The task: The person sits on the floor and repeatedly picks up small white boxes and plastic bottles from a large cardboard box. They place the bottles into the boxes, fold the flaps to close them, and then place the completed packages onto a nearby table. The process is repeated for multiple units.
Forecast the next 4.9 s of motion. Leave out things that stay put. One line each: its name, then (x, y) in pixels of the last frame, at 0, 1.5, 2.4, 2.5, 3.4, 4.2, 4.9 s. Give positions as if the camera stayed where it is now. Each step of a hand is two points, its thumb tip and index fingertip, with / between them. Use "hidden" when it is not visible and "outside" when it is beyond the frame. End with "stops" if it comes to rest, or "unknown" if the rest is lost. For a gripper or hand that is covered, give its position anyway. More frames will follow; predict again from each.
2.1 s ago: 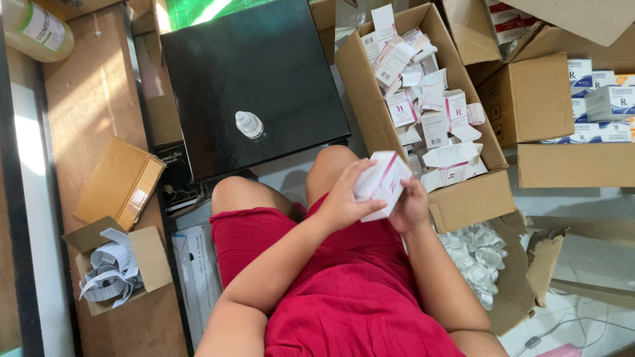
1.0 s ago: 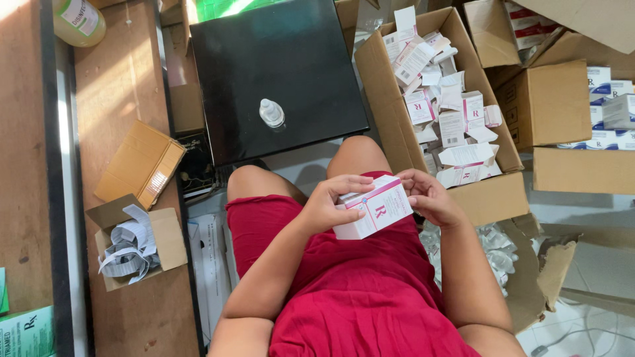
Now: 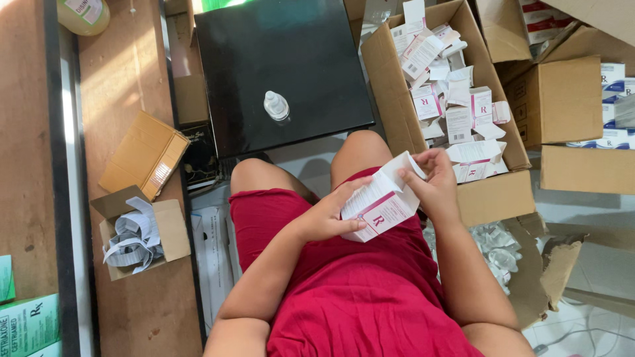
white and pink medicine box: (380, 204) (366, 206) (339, 181) (343, 186) (332, 177) (290, 174) (303, 164)
left hand: (362, 226)/(371, 179) (364, 207)/(354, 181) (314, 163)/(325, 160) (316, 166)/(330, 164) (339, 190)/(317, 152) (296, 178)/(274, 159) (285, 175)/(286, 153)
right hand: (402, 171)/(418, 158) (382, 189)/(377, 169) (361, 203)/(358, 160) (355, 219)/(349, 176) (324, 170)/(336, 159) (302, 188)/(307, 170) (300, 183)/(320, 171)

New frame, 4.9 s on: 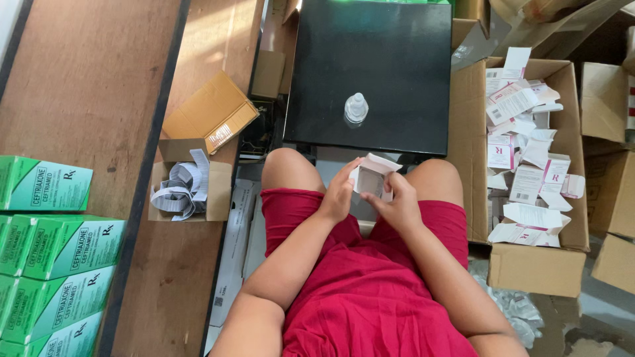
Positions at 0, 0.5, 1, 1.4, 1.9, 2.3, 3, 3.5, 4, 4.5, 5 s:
white and pink medicine box: (373, 178) (359, 156) (322, 111) (344, 109) (346, 110) (341, 104) (350, 116) (359, 123) (361, 120) stops
small clear plastic bottle: (356, 108) (356, 108) (353, 113) (376, 100) (352, 118) hidden hidden hidden hidden hidden hidden
left hand: (351, 181)/(360, 160) (350, 172)/(365, 158) (312, 124)/(311, 101) (335, 123)/(335, 96) (338, 129)/(338, 100) (335, 126)/(336, 102) (351, 136)/(348, 114) (356, 135)/(344, 119) (359, 135)/(348, 104) (358, 136)/(352, 109) (359, 135)/(351, 109)
right hand: (364, 194)/(388, 190) (372, 157)/(370, 150) (351, 121)/(357, 91) (384, 102)/(395, 91) (348, 99)/(361, 88) (332, 115)/(347, 104) (365, 133)/(365, 122) (368, 134)/(367, 123) (371, 125)/(375, 123) stops

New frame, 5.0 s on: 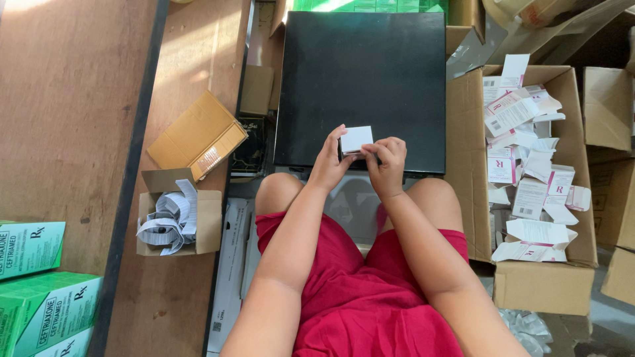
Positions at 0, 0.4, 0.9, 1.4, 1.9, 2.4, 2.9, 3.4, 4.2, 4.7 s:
white and pink medicine box: (355, 141) (357, 139) (332, 146) (29, 199) (53, 186) (55, 153) (42, 156) (259, 151) (361, 155) (365, 153)
left hand: (354, 157)/(344, 131) (354, 156)/(349, 131) (334, 143)/(328, 136) (52, 202)/outside (69, 194)/(8, 186) (41, 193)/(57, 156) (96, 173)/(36, 179) (254, 172)/(220, 144) (321, 147)/(322, 131) (348, 163)/(344, 154)
right hand: (364, 151)/(366, 148) (366, 154)/(364, 148) (363, 165)/(376, 143) (354, 164)/(361, 141) (355, 166)/(356, 153) (354, 165)/(356, 153) (355, 165)/(356, 153) (357, 160)/(358, 140) (391, 137)/(372, 130) (381, 143)/(381, 131)

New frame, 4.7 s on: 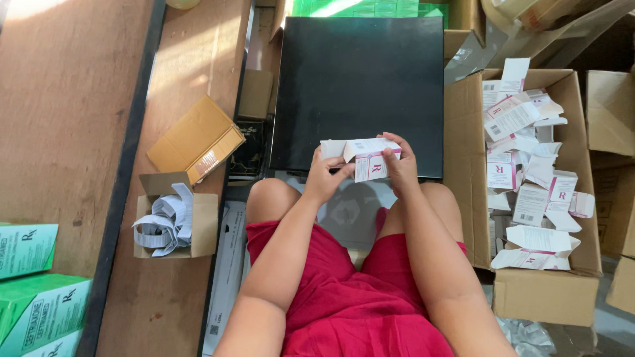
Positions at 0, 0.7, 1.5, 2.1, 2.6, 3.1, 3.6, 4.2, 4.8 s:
white and pink medicine box: (369, 159) (376, 163) (380, 160) (384, 155) (378, 163) (377, 163) (380, 155) (360, 160) (367, 159)
small clear plastic bottle: hidden hidden (322, 168) (356, 193) (351, 180) (366, 168) (381, 155) (353, 156) (369, 163)
left hand: (351, 168)/(347, 160) (361, 176)/(357, 166) (294, 147)/(310, 140) (351, 180)/(357, 158) (359, 202)/(358, 164) (376, 183)/(373, 160) (370, 193)/(344, 175) (359, 172)/(338, 144) (349, 149)/(347, 150)
right hand: (385, 149)/(386, 136) (385, 160)/(393, 142) (414, 138)/(390, 133) (414, 138)/(394, 133) (406, 140)/(385, 136) (404, 141)/(378, 139) (415, 141)/(380, 137) (388, 151)/(379, 150) (386, 151)/(378, 145)

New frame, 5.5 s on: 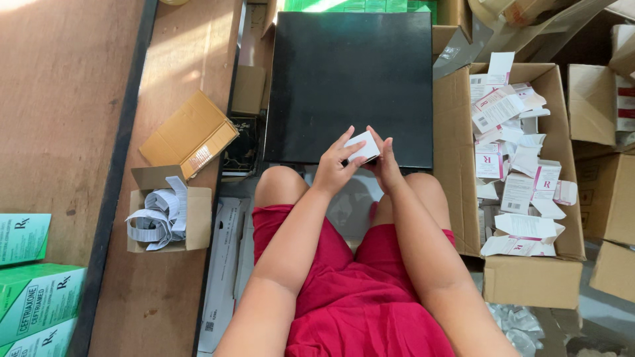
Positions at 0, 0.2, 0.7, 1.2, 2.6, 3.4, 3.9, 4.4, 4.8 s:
white and pink medicine box: (362, 148) (362, 147) (359, 141) (361, 139) (362, 139) (363, 140) (360, 137) (229, 134) (83, 174)
left hand: (365, 159)/(364, 142) (364, 163)/(362, 143) (357, 160)/(357, 137) (357, 157)/(361, 137) (356, 161)/(363, 139) (360, 154)/(361, 145) (359, 154)/(357, 144) (253, 171)/(218, 165) (145, 191)/(106, 179)
right hand: (394, 139)/(369, 128) (391, 139)/(373, 128) (367, 148)/(370, 132) (372, 145)/(374, 145) (372, 144)/(378, 143) (377, 143)/(380, 147) (375, 143)/(376, 134) (237, 161)/(212, 112) (79, 182)/outside

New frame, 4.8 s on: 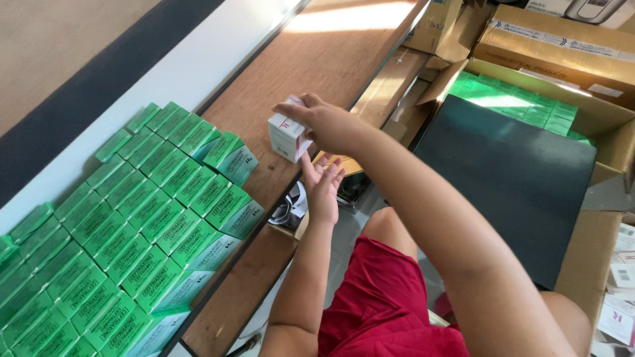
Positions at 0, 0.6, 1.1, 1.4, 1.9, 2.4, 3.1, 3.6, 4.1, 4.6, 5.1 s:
white and pink medicine box: (290, 132) (302, 127) hidden hidden hidden (299, 100) stops
white and pink medicine box: outside outside outside outside outside (463, 249) (459, 244) (460, 242) (444, 220) (478, 252) (462, 256)
left hand: (334, 164)/(305, 143) (397, 226)/(394, 210) (467, 266)/(471, 257) (491, 293)/(495, 284) (496, 307)/(504, 296) (469, 254)/(477, 244) (466, 228)/(454, 217) (472, 264)/(463, 215) (447, 208)/(455, 213) (480, 265)/(478, 217) (476, 267)/(482, 237)
right hand: (308, 135)/(270, 107) (320, 156)/(298, 101) (579, 340)/(577, 321) outside outside (473, 300)/(468, 279) (511, 251)/(483, 238) (456, 264)/(480, 237) (487, 249)/(494, 233) (514, 256)/(521, 259) (499, 253)/(494, 245)

